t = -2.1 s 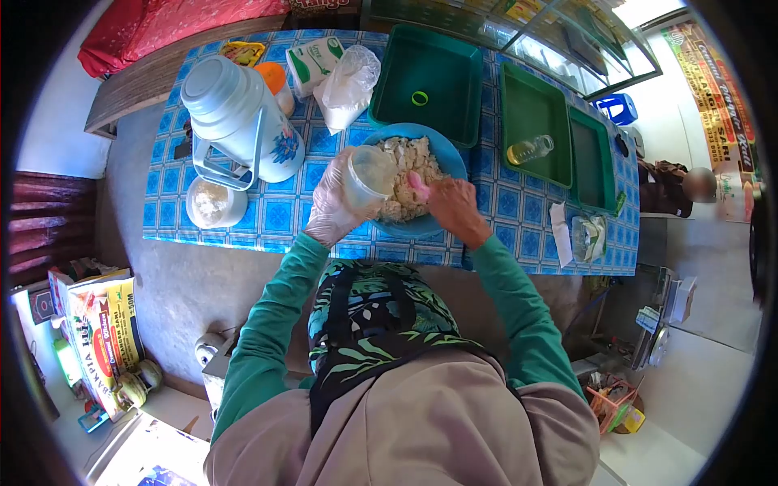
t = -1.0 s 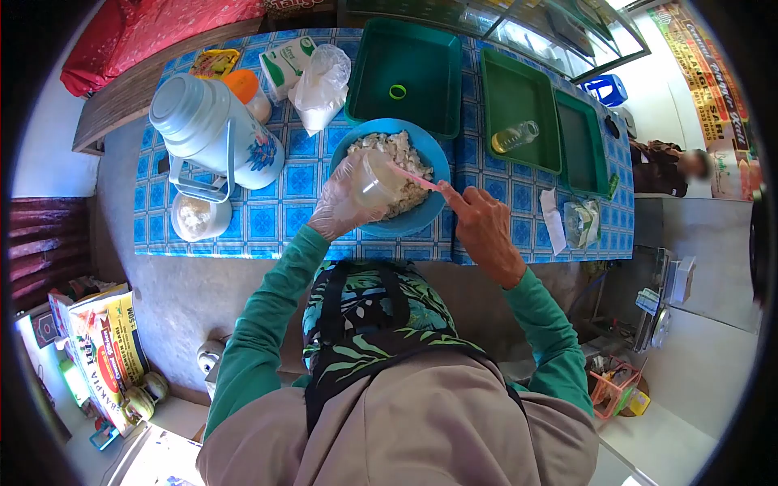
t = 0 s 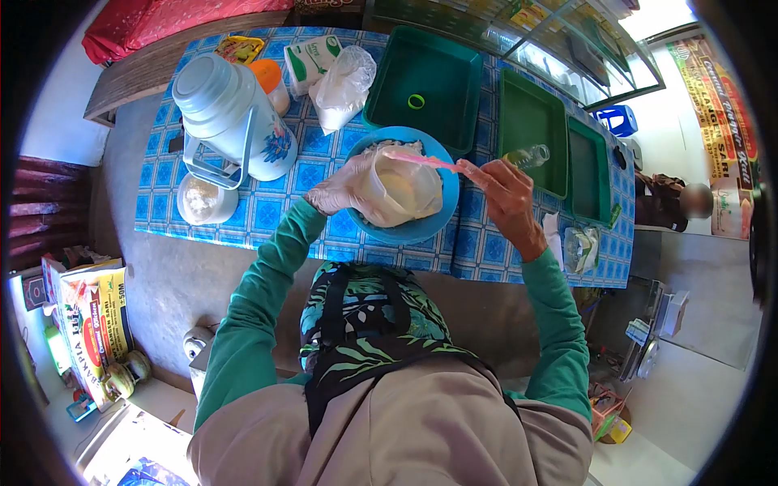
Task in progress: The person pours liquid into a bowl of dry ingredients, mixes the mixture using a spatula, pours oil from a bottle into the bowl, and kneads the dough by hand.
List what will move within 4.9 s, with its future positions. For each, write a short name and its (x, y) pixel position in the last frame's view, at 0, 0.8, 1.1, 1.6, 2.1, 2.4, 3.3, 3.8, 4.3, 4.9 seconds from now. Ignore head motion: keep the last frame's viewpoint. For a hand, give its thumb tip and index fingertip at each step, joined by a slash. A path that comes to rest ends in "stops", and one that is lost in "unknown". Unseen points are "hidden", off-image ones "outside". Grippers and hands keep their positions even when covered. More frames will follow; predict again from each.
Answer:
clear plastic measuring cup: (396, 183) (388, 179) (383, 183) (378, 186) (379, 188) (385, 187) (384, 170) (388, 153) (399, 159) (413, 157)
pink spatula: (428, 162) (421, 175) (410, 188) (414, 173) (422, 182) (417, 179) (419, 171) (417, 174) (413, 179) (424, 166)
left hand: (382, 221)/(397, 153) (381, 220)/(392, 153) (388, 213)/(393, 156) (379, 211)/(380, 156) (381, 219)/(381, 160) (385, 218)/(389, 162) (385, 194)/(394, 143) (376, 174)/(395, 130) (388, 174)/(403, 135) (399, 177)/(411, 135)
right hand: (484, 180)/(463, 163) (480, 187)/(457, 174) (437, 198)/(424, 183) (455, 187)/(437, 172) (462, 204)/(448, 186) (454, 197)/(437, 180) (441, 193)/(434, 178) (452, 191)/(438, 178) (429, 189)/(422, 181) (444, 170)/(439, 160)

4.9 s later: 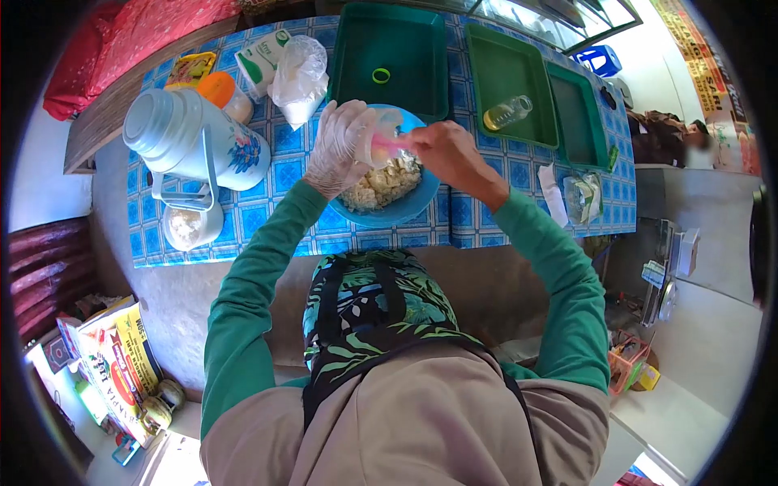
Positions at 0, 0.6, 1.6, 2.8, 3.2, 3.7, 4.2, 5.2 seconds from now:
clear plastic measuring cup: (378, 136) (369, 146) (346, 130) (411, 77) stops
pink spatula: (394, 142) (420, 150) (389, 165) (408, 178) (379, 166) (401, 127) (377, 152) (356, 142)
pale lumpy dough: (382, 179) (382, 179) (376, 173) (377, 158) (366, 161) (367, 164) (365, 180) (356, 175)
left hand: (370, 159)/(371, 113) (363, 165)/(364, 124) (357, 151)/(327, 106) (414, 98)/(391, 50) (328, 144)/(299, 131) (324, 175)/(310, 169) (315, 180)/(307, 172) (320, 180)/(310, 169)
right hand: (416, 143)/(409, 133) (451, 165)/(442, 155) (411, 181)/(409, 178) (435, 189)/(429, 183) (390, 169)/(391, 170) (418, 139)/(421, 137) (390, 162)/(392, 162) (385, 154)/(372, 144)

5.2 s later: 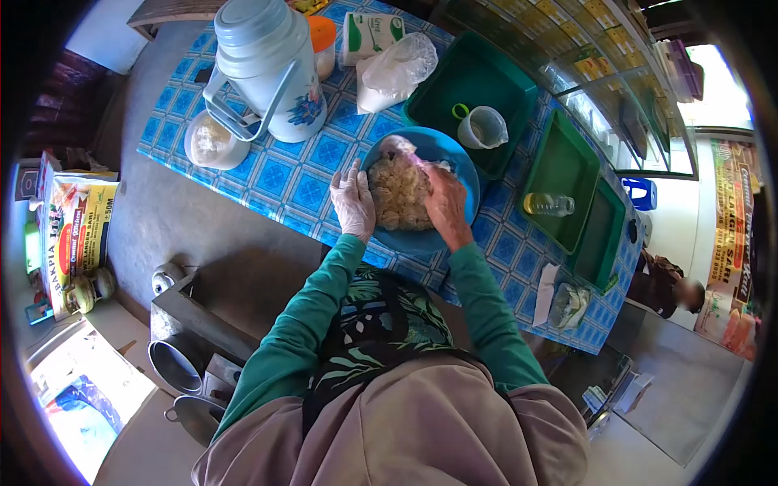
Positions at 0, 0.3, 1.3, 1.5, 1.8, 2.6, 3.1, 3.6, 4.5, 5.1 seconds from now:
pink spatula: (413, 159) (455, 155) (462, 176) (453, 184) (441, 207) (435, 207) (405, 196) (438, 219) (435, 191) (432, 212)
pale lumpy dough: (400, 190) (411, 191) (416, 199) (411, 195) (405, 197) (408, 188) (404, 180) (404, 188) (411, 184) (413, 191)
right hand: (432, 185)/(427, 170) (473, 164)/(468, 162) (473, 178)/(475, 175) (462, 187)/(465, 187) (440, 200)/(445, 206) (445, 210)/(441, 213) (412, 192)/(415, 194) (441, 216)/(450, 210) (452, 212)/(453, 200) (464, 215)/(456, 208)

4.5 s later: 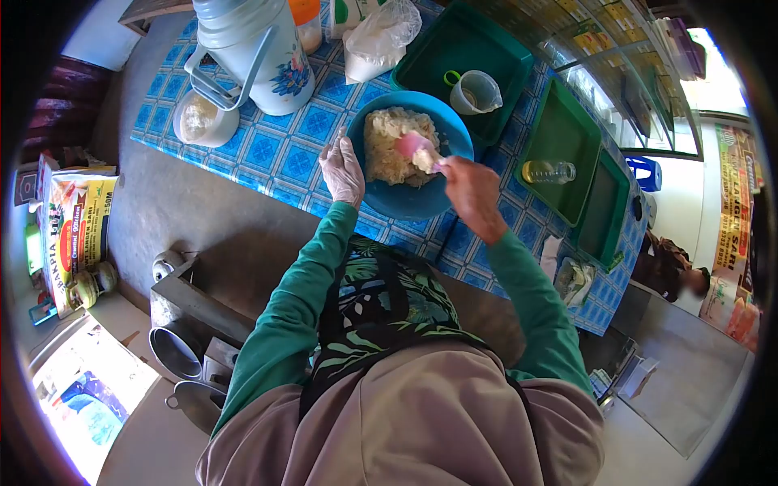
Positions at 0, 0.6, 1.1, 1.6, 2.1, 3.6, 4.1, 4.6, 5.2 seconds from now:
pink spatula: (424, 153) (421, 174) (386, 191) (443, 199) (377, 123) (427, 179) (386, 167) (413, 175) (441, 130)
blue mixing bowl: (408, 154) (411, 157) (412, 158) (414, 157) (419, 156) (429, 166) (427, 161) stops
pale lumpy dough: (399, 147) (400, 153) (400, 148) (402, 152) (414, 146) (418, 156) (415, 149) (414, 150) (408, 151)
left hand: (345, 139)/(343, 130) (355, 134)/(351, 124) (354, 124)/(359, 119) (359, 113)/(368, 107) (355, 130)/(361, 121) (392, 115)/(386, 103) (380, 121)/(379, 120) (368, 134)/(367, 120) (376, 124)/(373, 112)
right hand: (443, 175)/(443, 162) (455, 177)/(446, 169) (409, 194)/(406, 191) (455, 191)/(456, 187) (383, 150)/(383, 151) (443, 203)/(445, 204) (386, 166)/(387, 163) (429, 190)/(431, 196) (442, 148)/(435, 153)

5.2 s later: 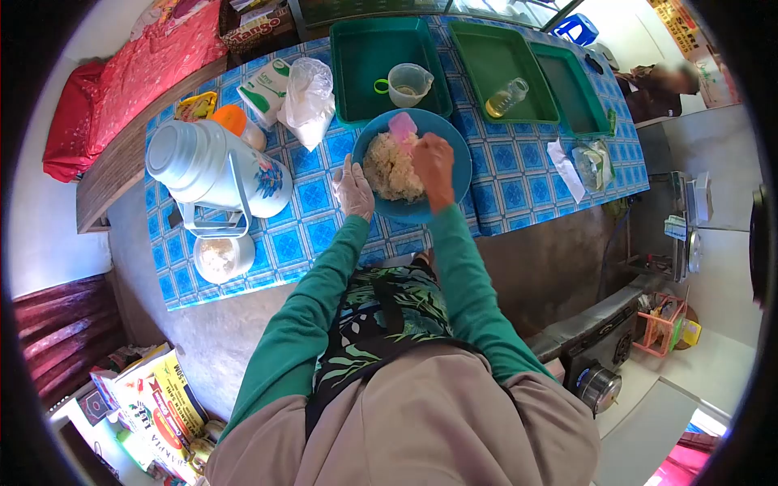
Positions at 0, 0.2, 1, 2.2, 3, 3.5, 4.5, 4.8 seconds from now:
pink spatula: (406, 132) (410, 208) (432, 167) (411, 118) (431, 161) (426, 134) (417, 165) (412, 170)
left hand: (357, 165)/(347, 157) (357, 146)/(350, 138) (367, 165)/(341, 155) (358, 182)/(346, 168) (358, 181)/(346, 167) (359, 179)/(346, 165) (421, 202)/(428, 212) (410, 205)/(420, 219)
right hand: (417, 145)/(416, 153) (427, 203)/(427, 205) (445, 179)/(446, 177) (425, 119)/(424, 113) (435, 156)/(438, 152) (436, 140)/(442, 142) (414, 159)/(410, 160) (418, 138)/(413, 138)

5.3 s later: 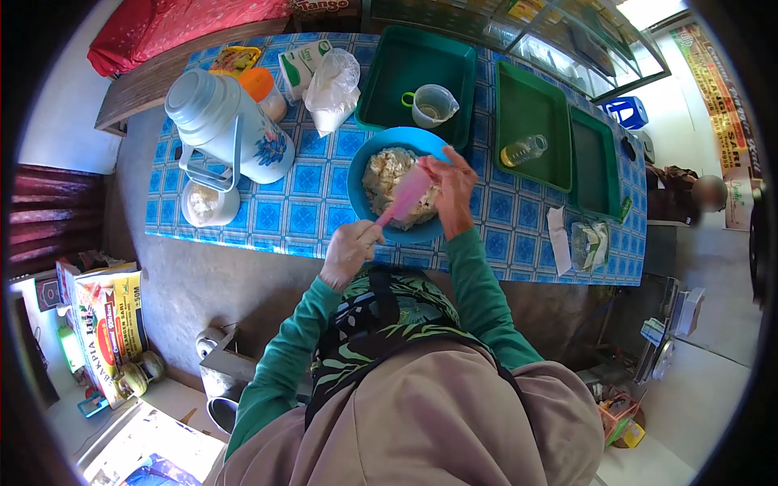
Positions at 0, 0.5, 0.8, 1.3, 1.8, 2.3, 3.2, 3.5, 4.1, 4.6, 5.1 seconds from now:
pink spatula: (405, 198) (409, 171) (398, 197) (370, 113) (375, 108) stops
small clear oil bottle: (524, 151) (524, 151) (524, 151) (524, 151) (524, 151) (522, 147) (399, 195) (385, 187) (334, 169) stops
left hand: (378, 225)/(381, 240) (384, 201)/(387, 216) (382, 212)/(378, 220) (358, 123)/(350, 127) (349, 152)/(335, 140) (414, 196)/(395, 175) (373, 209)/(373, 180) (354, 200)/(356, 172) (353, 181)/(320, 173) (350, 188)/(316, 185) (347, 188)/(315, 182)
right hand: (432, 162)/(437, 152) (424, 198)/(412, 174) (426, 198)/(416, 168) (427, 204)/(433, 186) (469, 210)/(466, 194) (521, 137)/(538, 128) (424, 170)/(412, 175) (412, 174)/(401, 174) (394, 198)/(376, 184) (404, 209)/(397, 196) (400, 202)/(396, 191)

